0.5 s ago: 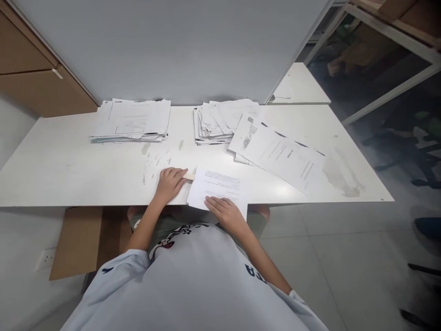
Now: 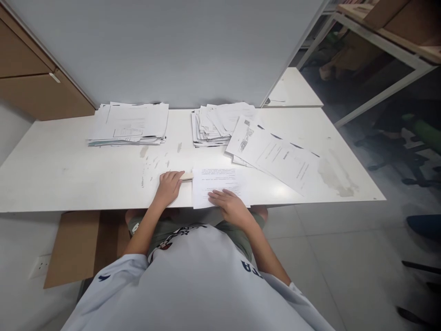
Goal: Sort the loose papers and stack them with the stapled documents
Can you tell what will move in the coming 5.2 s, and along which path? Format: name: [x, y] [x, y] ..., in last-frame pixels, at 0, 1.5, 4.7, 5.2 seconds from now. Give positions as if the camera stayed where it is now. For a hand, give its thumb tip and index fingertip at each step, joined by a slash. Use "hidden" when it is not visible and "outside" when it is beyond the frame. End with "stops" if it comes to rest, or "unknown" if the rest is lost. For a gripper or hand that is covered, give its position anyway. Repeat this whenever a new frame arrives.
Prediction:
small paper set with paragraphs: [221, 187] [221, 190] [138, 127] [138, 127]
left hand: [180, 180]/[184, 173] [186, 153]/[196, 150] unknown
right hand: [222, 206]/[206, 201] [238, 206]/[229, 186] unknown

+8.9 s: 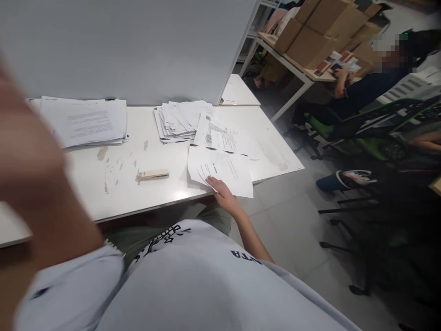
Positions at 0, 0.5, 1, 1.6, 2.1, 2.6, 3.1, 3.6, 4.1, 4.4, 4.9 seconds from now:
cream stapler: [153, 175] [153, 175] [153, 175] [161, 175] [167, 175] [161, 176] [154, 177] stops
large black-edged printed document: [220, 171] [220, 173] [218, 173] [191, 176] [193, 175] [206, 182] [195, 160] [166, 176] [57, 47] [73, 106] [85, 122]
half-size paper set with blank back: hidden hidden hidden hidden hidden hidden [207, 177] [187, 183] [202, 178] stops
right hand: [215, 192]/[205, 180] [212, 179]/[217, 166] [221, 196]/[215, 181] [201, 198]/[188, 185] [191, 203]/[186, 185] [218, 196]/[208, 189] [220, 175]/[217, 174] [199, 181]/[196, 181] [214, 170]/[213, 168] [216, 169]/[216, 167] [217, 168]/[215, 165]

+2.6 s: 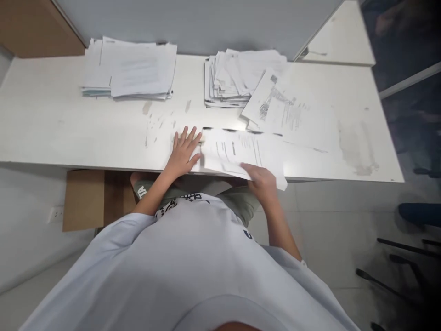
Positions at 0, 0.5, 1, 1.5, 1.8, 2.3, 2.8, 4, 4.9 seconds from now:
large black-edged printed document: [241, 156] [236, 126] [199, 139] outside [118, 38] [129, 63] [125, 65] stops
half-size paper set with blank back: hidden [247, 151] [220, 153] [237, 151] [238, 150] [238, 148] [262, 132] [235, 149] [219, 151]
left hand: [202, 155]/[203, 133] [198, 141]/[208, 135] [192, 145]/[194, 139] outside [130, 68]/[135, 69] [136, 80]/[143, 75] [159, 80]/[160, 73] [200, 141]/[206, 133] [200, 142]/[204, 131]
right hand: [250, 175]/[240, 165] [264, 152]/[259, 150] [235, 153]/[231, 153] [255, 146]/[254, 142] [259, 145]/[258, 142] [260, 144]/[258, 140] [285, 145]/[283, 136] [220, 166]/[213, 153] [209, 171]/[204, 154]

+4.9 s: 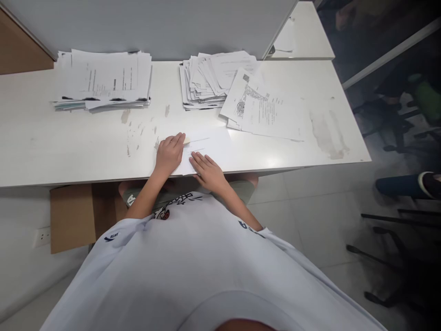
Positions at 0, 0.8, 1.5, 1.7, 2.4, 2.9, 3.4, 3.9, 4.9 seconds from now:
cream stapler: [182, 141] [176, 144] [171, 147] stops
half-size paper set with blank back: [202, 154] [204, 151] [224, 122] [166, 64] [198, 79] [237, 66] [184, 108] [205, 142] [213, 160]
left hand: [182, 147]/[186, 135] [195, 129]/[200, 128] [138, 126]/[146, 123] [140, 128]/[147, 126] [139, 123]/[145, 122] [136, 120]/[142, 120] unknown
right hand: [195, 174]/[188, 158] [195, 175]/[184, 159] [235, 148]/[231, 132] [183, 100]/[165, 71] [181, 63]/[194, 46] [236, 69]/[236, 77] [194, 125]/[195, 98] [238, 146]/[252, 123] [236, 156]/[234, 154]

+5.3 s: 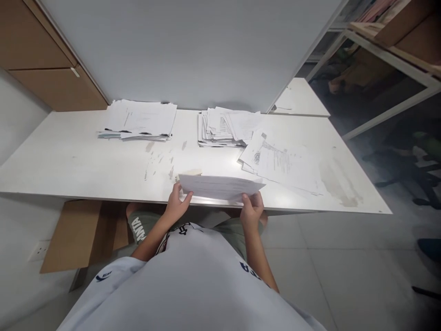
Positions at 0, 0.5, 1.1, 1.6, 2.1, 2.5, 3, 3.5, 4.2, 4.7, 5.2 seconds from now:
half-size paper set with blank back: [220, 188] [224, 183] [227, 181] [228, 185] [227, 185] [221, 182] [220, 179] [195, 120] [152, 116] stops
half-size sheets with short text block: [289, 168] [289, 168] [289, 168] [289, 168] [289, 168] [289, 168] [289, 168] [289, 168] [289, 168] [294, 163] [252, 181]
left hand: [192, 192]/[187, 183] [185, 182]/[184, 173] [190, 175]/[193, 171] [191, 176]/[193, 170] [192, 178]/[194, 171] [211, 161]/[211, 153] [212, 161]/[215, 158] [146, 155]/[150, 146] unknown
right hand: [243, 193]/[242, 190] [246, 185]/[245, 185] [248, 183]/[246, 182] [250, 190]/[248, 190] [250, 189]/[249, 190] [241, 184]/[239, 184] [241, 182]/[239, 182] [219, 125]/[217, 122] [241, 131]/[258, 125] [279, 166]/[292, 158] [257, 187]/[251, 179]

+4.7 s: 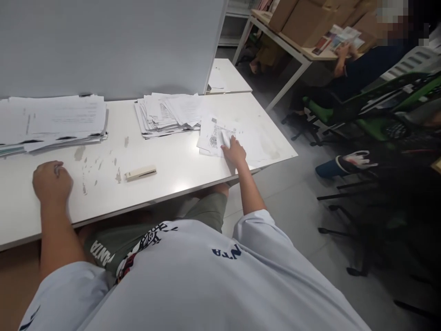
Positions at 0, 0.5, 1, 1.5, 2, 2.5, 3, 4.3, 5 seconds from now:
half-size sheets with short text block: [232, 141] [200, 166] [188, 173] [181, 174] [193, 169] [183, 159] [192, 158] [188, 155] [186, 170]
left hand: [63, 172]/[65, 167] [145, 191]/[150, 179] [164, 171]/[170, 166] [180, 180]/[180, 171] [176, 182]/[174, 173] [170, 170]/[169, 164] [171, 174]/[170, 166] [169, 173]/[169, 164] [148, 187]/[143, 174]
right hand: [222, 146]/[230, 136] [204, 169]/[200, 163] [162, 181]/[167, 164] [185, 176]/[187, 161] [180, 178]/[188, 161] [205, 159]/[215, 140] [206, 161]/[216, 151] [208, 163]/[208, 155] [210, 174]/[206, 164]

